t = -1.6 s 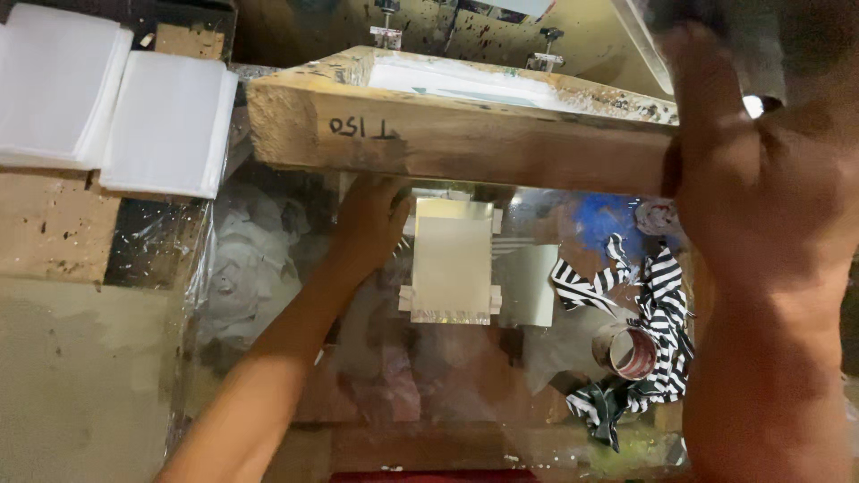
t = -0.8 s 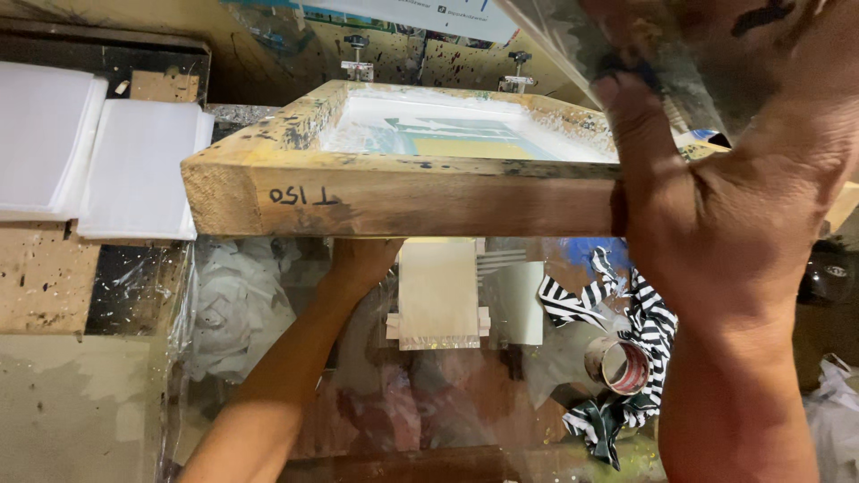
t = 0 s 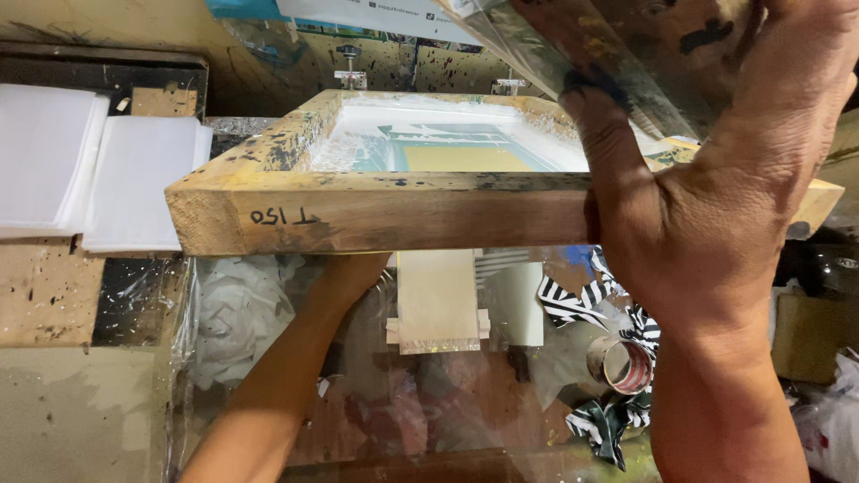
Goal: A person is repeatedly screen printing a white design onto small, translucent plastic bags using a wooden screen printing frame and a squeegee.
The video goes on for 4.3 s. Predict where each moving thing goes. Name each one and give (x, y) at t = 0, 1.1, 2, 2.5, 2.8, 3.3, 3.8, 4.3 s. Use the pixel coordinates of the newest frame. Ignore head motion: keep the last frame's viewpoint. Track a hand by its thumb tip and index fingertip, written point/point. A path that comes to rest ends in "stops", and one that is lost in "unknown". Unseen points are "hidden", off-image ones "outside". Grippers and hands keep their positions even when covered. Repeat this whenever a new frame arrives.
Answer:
wooden screen printing frame: (456, 158) (473, 168) (445, 227) (449, 244) (458, 225) (443, 256) stops
wooden squeegee: (624, 56) (632, 75) (592, 147) (595, 175) (563, 244) (506, 300) (436, 159) (447, 300)
small translucent plastic bag: (438, 295) (443, 299) (170, 411) outside hidden hidden hidden hidden
left hand: (404, 231)/(401, 212) (407, 245)/(412, 230) (236, 417)/(191, 380) (419, 361)/(405, 319) (430, 387)/(398, 355) outside/(363, 442) (408, 479)/(371, 436) (392, 475)/(366, 438)
right hand: (582, 107)/(709, 48) (580, 100)/outside (556, 205)/(716, 87) (556, 225)/(693, 125) (550, 279)/(663, 224) (506, 335)/(523, 270) (448, 188)/(423, 142) (456, 317)/(435, 280)

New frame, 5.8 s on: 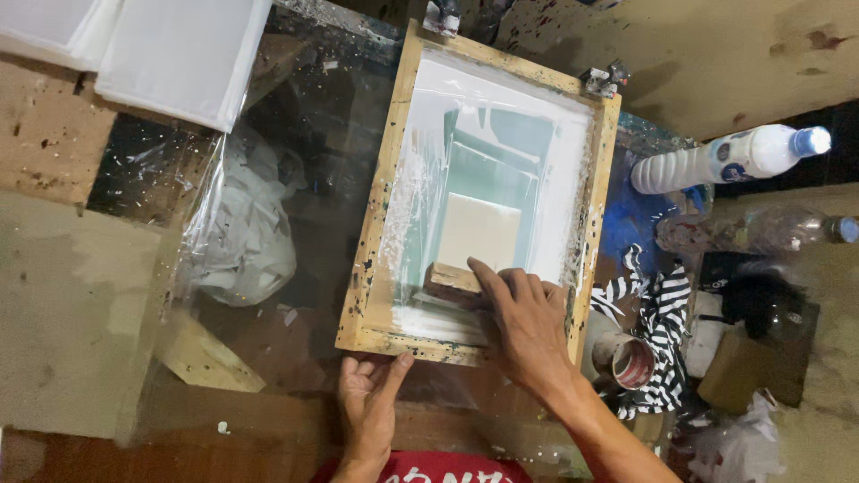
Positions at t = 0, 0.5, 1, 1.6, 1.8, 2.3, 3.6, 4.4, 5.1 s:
wooden screen printing frame: (487, 199) (486, 196) (487, 200) (487, 199) (487, 197) (520, 196) (687, 78) (737, 148) (500, 211)
wooden squeegee: (486, 291) (492, 224) (490, 255) (493, 223) (504, 163) (635, 255) outside outside (535, 306)
small translucent plastic bag: hidden hidden hidden hidden hidden hidden (469, 250) (245, 268) (245, 268)
left hand: (407, 366)/(382, 345) (409, 365)/(388, 348) (408, 363)/(388, 343) (410, 365)/(391, 347) (411, 368)/(387, 350) (441, 411)/(417, 350) (462, 191)/(456, 174) (127, 247)/(93, 212) (424, 409)/(385, 393)
right hand: (502, 342)/(477, 268) (483, 249)/(488, 207) (480, 282)/(485, 237) (482, 245)/(486, 204) (505, 197)/(500, 143) (618, 304)/(694, 227) outside outside (538, 345)/(532, 279)

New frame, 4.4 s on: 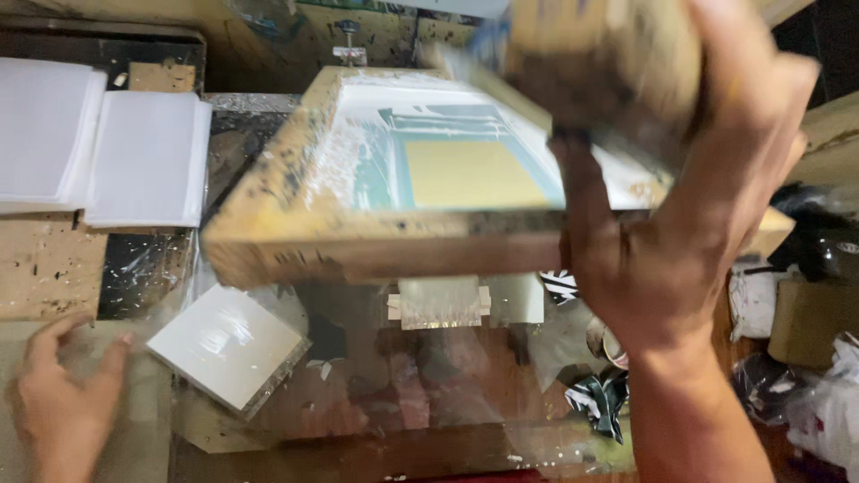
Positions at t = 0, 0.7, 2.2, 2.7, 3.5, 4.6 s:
wooden screen printing frame: (459, 168) (447, 234) (449, 236) (444, 233) (444, 234) (438, 225)
wooden squeegee: (597, 74) (473, 317) (419, 140) (460, 311) (445, 147) (429, 199)
left hand: (122, 348)/(90, 326) (413, 438)/(377, 430) (422, 429)/(387, 395) (413, 430)/(387, 415) (401, 411)/(382, 387) (398, 396)/(388, 393)
right hand: (570, 135)/(712, 14) (486, 353)/(463, 293) (435, 167)/(402, 133) (490, 351)/(451, 292) (456, 174)/(436, 130) (438, 228)/(423, 185)

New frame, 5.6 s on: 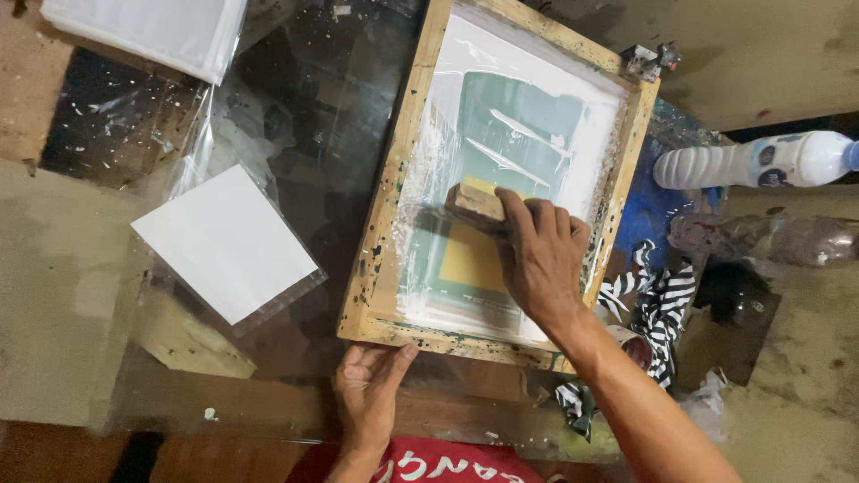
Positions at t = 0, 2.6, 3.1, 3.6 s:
wooden screen printing frame: (507, 188) hidden hidden (814, 134)
wooden squeegee: (507, 215) hidden hidden outside
small translucent plastic bag: hidden (523, 292) outside outside
left hand: (412, 357)/(397, 339) (502, 188)/(500, 182) (140, 273)/(136, 263) unknown

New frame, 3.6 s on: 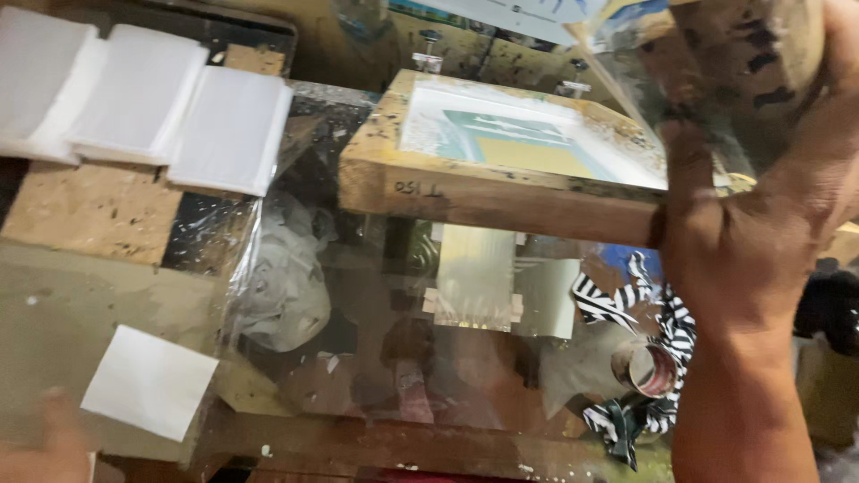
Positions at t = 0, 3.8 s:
wooden screen printing frame: (523, 150) (484, 248)
wooden squeegee: (711, 74) (498, 181)
right hand: (688, 127)/(824, 15) (504, 194)/(482, 161)

